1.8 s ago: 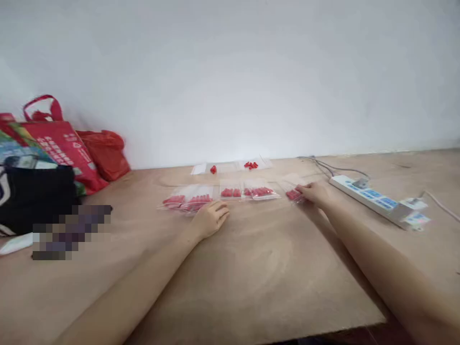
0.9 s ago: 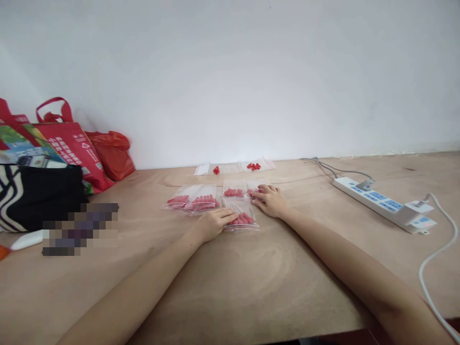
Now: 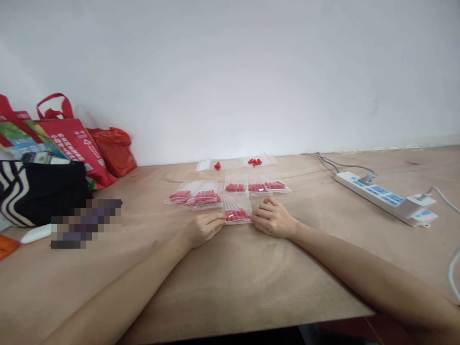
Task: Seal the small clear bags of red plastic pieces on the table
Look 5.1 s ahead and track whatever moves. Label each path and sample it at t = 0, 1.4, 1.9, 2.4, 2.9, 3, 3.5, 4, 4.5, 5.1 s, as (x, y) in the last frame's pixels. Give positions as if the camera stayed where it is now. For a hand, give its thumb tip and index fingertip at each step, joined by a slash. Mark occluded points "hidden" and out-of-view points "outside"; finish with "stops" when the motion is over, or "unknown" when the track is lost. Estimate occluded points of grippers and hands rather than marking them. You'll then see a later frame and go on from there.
small clear bag of red pieces: (237, 212) (236, 210) (241, 210) (242, 206) (282, 177) (281, 182) (288, 185) stops
small clear bag of red pieces: (206, 196) (206, 196) (206, 196) (206, 196) (207, 195) (207, 195) (226, 201) (240, 208) stops
left hand: (223, 224)/(227, 224) (225, 221)/(230, 221) (226, 223)/(229, 224) (225, 223)/(230, 214) (196, 203)/(201, 196) (197, 201)/(201, 197) (218, 210)/(224, 208) (233, 219)/(238, 217) (227, 221)/(232, 218) (223, 222)/(233, 219)
right hand: (253, 220)/(253, 223) (238, 217)/(240, 220) (259, 217)/(262, 220) (256, 213)/(247, 208) (291, 179)/(287, 174) (290, 184)/(286, 181) (256, 219)/(254, 205) (255, 220)/(250, 218) (260, 213)/(254, 214) (261, 216)/(256, 216)

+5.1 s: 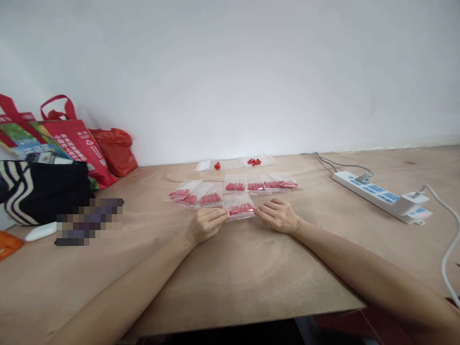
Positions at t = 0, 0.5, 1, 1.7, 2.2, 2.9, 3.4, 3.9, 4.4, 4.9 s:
small clear bag of red pieces: (240, 206) (239, 204) (236, 206) (237, 205) (239, 204) (247, 198) (236, 180) (227, 185) stops
small clear bag of red pieces: (180, 193) (180, 193) (180, 193) (180, 193) (180, 193) (180, 193) (180, 194) (180, 189) (244, 208) (246, 205)
left hand: (223, 220)/(233, 217) (225, 214)/(229, 214) (227, 217)/(232, 217) (226, 217)/(233, 218) (226, 216)/(230, 217) (208, 206)/(213, 196) (182, 200)/(184, 190) (178, 191)/(179, 185) (247, 221)/(252, 213) (231, 218)/(236, 216)
right hand: (260, 214)/(255, 214) (254, 211)/(250, 211) (242, 216)/(241, 214) (243, 213)/(243, 213) (256, 207)/(256, 208) (260, 199)/(255, 201) (245, 177)/(244, 180) (238, 196)/(234, 188) (257, 223)/(249, 220) (265, 211)/(258, 212)

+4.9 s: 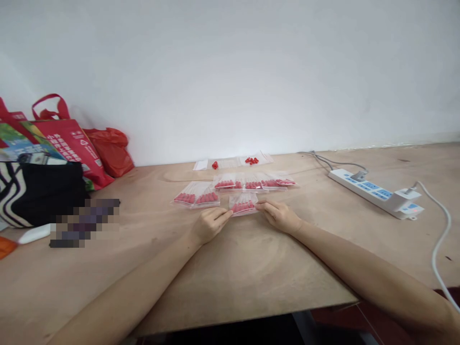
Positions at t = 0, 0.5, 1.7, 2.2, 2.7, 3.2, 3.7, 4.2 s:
small clear bag of red pieces: (243, 204) (240, 205) (240, 206) (240, 206) (240, 213) (252, 178) (246, 181) (246, 181)
small clear bag of red pieces: (186, 196) (186, 196) (186, 196) (186, 196) (186, 196) (188, 196) (182, 226) (246, 220)
left hand: (229, 217)/(233, 215) (231, 215)/(235, 213) (237, 215)/(240, 215) (228, 216)/(232, 216) (233, 230)/(237, 225) (192, 200)/(194, 194) (182, 242)/(184, 225) (243, 231)/(249, 218)
right hand: (262, 210)/(256, 210) (258, 211)/(256, 213) (249, 215)/(245, 216) (262, 211)/(256, 214) (254, 219)/(243, 212) (263, 181)/(255, 174) (259, 198)/(254, 191) (257, 239)/(249, 216)

